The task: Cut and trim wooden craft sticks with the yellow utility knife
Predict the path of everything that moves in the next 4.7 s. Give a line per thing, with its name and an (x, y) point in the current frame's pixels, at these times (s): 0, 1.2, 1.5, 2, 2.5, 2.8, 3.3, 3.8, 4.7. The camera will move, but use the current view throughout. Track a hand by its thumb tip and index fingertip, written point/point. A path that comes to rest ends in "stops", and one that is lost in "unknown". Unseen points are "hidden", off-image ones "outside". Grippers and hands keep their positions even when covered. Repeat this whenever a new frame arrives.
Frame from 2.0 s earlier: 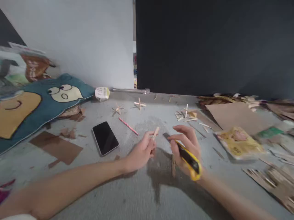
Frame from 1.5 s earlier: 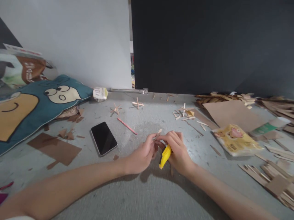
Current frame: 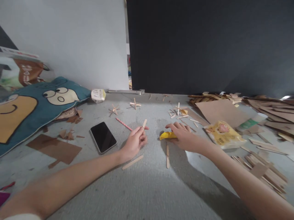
wooden craft stick: (143, 128) (149, 129) (148, 129) (148, 129) (148, 129) (143, 127) (149, 130) stops
notched wooden craft stick: (168, 156) (154, 135) (154, 135) (154, 134) (153, 132) (151, 133) (153, 139) (153, 141) (152, 136)
left hand: (145, 127)/(147, 130) (151, 132)/(152, 130) (152, 134)/(152, 131) (153, 135)/(152, 129) (151, 134)/(151, 128) (142, 126)/(144, 133) (152, 131)/(151, 133) (153, 133)/(152, 134) (150, 135)/(150, 132)
right hand: (173, 135)/(167, 131) (153, 135)/(161, 147) (154, 134)/(161, 146) (158, 135)/(159, 143) (158, 135)/(155, 135) (156, 134)/(155, 137) (154, 140)/(152, 142) (153, 143)/(150, 145) (151, 138)/(150, 142)

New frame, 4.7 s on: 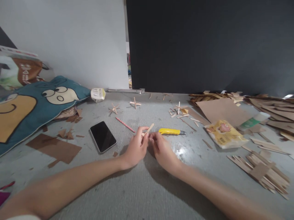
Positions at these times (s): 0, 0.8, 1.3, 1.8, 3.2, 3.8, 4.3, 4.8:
wooden craft stick: (149, 130) (147, 128) (150, 127) (150, 128) (154, 133) stops
left hand: (150, 135)/(150, 132) (149, 130)/(150, 132) (149, 130)/(151, 126) (150, 132)/(154, 127) (155, 138)/(159, 135) (153, 138)/(158, 139) (150, 141)/(157, 141) (151, 141)/(158, 142)
right hand: (151, 138)/(150, 142) (151, 138)/(149, 141) (155, 135)/(152, 140) (154, 137)/(148, 136) (156, 135)/(155, 144) (155, 138)/(151, 145) (156, 139)/(154, 147) (155, 140)/(154, 148)

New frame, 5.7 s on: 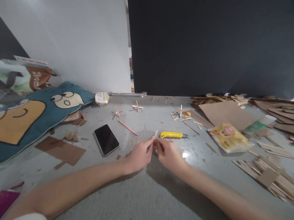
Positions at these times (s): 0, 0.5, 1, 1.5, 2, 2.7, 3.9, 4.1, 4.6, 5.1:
yellow utility knife: (174, 135) (174, 135) (174, 135) (174, 135) (174, 135) (174, 135) (172, 134) (170, 124) (174, 148) (175, 148)
wooden craft stick: (155, 137) (154, 135) (157, 136) (157, 137) (156, 135) (156, 136) (147, 128) (147, 128) (149, 130) (153, 130)
notched wooden craft stick: (156, 141) (155, 140) (157, 140) hidden hidden hidden (161, 156) stops
left hand: (153, 144)/(158, 140) (153, 143)/(158, 133) (154, 142)/(161, 138) (154, 143)/(160, 132) (152, 144)/(160, 135) (153, 143)/(160, 135) (152, 131)/(148, 129) (152, 131)/(148, 133) (154, 133)/(148, 137) (152, 132)/(153, 133)
right hand: (157, 144)/(156, 150) (156, 143)/(156, 150) (159, 142)/(158, 150) (159, 145)/(160, 151) (156, 141)/(156, 148) (157, 145)/(159, 154) (176, 137)/(178, 137) (171, 129)/(175, 131) (162, 141)/(161, 135) (163, 142)/(162, 136)

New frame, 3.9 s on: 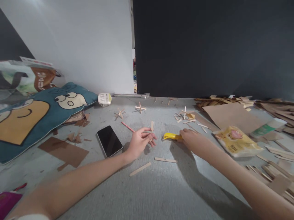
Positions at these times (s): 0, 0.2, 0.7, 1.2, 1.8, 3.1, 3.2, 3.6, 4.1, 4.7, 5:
yellow utility knife: (176, 137) (174, 126) (180, 152) (181, 153) (182, 151) (170, 135) (168, 136) (168, 137) (167, 142) stops
wooden craft stick: (152, 130) (151, 130) (153, 132) (157, 132) (158, 133) (151, 131) (149, 130) (150, 136) (153, 132) (155, 134) (153, 135)
left hand: (156, 133)/(152, 131) (156, 133)/(152, 135) (158, 135)/(152, 139) (156, 134)/(158, 135) (160, 137)/(159, 142) (152, 129)/(148, 132) (152, 129)/(149, 132) (155, 134)/(153, 137) (158, 138)/(156, 143) (158, 140)/(156, 148) (158, 140)/(156, 147)
right hand: (180, 139)/(182, 140) (175, 131)/(179, 133) (167, 144)/(166, 138) (168, 144)/(166, 139) (168, 146)/(168, 140) (169, 139)/(163, 131) (168, 140)/(162, 132) (166, 141)/(162, 134) (167, 145)/(160, 138) stops

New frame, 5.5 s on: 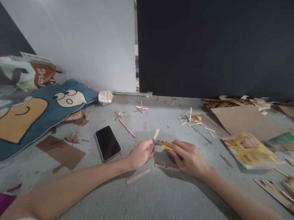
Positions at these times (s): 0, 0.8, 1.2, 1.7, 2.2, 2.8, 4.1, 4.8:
yellow utility knife: (170, 148) (170, 148) (169, 148) (176, 140) (174, 135) (173, 141) (170, 144) (170, 145)
left hand: (159, 143)/(153, 151) (158, 144)/(153, 151) (158, 146)/(152, 150) (157, 148)/(152, 148) (150, 152)/(150, 146) (152, 150)/(150, 145) (154, 149)/(150, 148) (156, 149)/(150, 150)
right hand: (172, 150)/(161, 140) (172, 150)/(161, 141) (172, 150)/(162, 141) (173, 143)/(174, 133) (173, 142)/(168, 136) (172, 145)/(169, 141) (176, 149)/(161, 140) (174, 151)/(161, 141)

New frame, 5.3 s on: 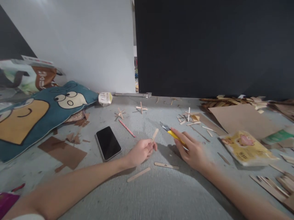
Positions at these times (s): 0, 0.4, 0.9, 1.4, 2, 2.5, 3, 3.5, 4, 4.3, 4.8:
yellow utility knife: (175, 136) (174, 136) (178, 135) (173, 146) (172, 153) (177, 169) (180, 170) (179, 173) (175, 175) (175, 172) (173, 171)
wooden craft stick: (154, 137) (157, 150) (151, 135) (152, 135) (158, 137) (159, 139) (158, 140) (158, 141) (157, 140) (152, 135) (156, 137)
left hand: (157, 142)/(155, 151) (162, 152)/(160, 159) (156, 139)/(154, 145) (155, 138)/(156, 147) (157, 142)/(155, 152) (157, 149)/(155, 153) (157, 139)/(154, 153) (157, 139)/(154, 154) (157, 138)/(155, 152) (152, 134)/(151, 145) (155, 138)/(153, 150)
right hand: (177, 140)/(171, 129) (165, 137)/(169, 145) (174, 137)/(170, 134) (166, 146)/(162, 143) (165, 151)/(162, 154) (161, 152)/(159, 156) (162, 151)/(155, 152) (161, 150)/(160, 154) (159, 150)/(158, 154) (162, 145)/(160, 150) (159, 149)/(156, 153)

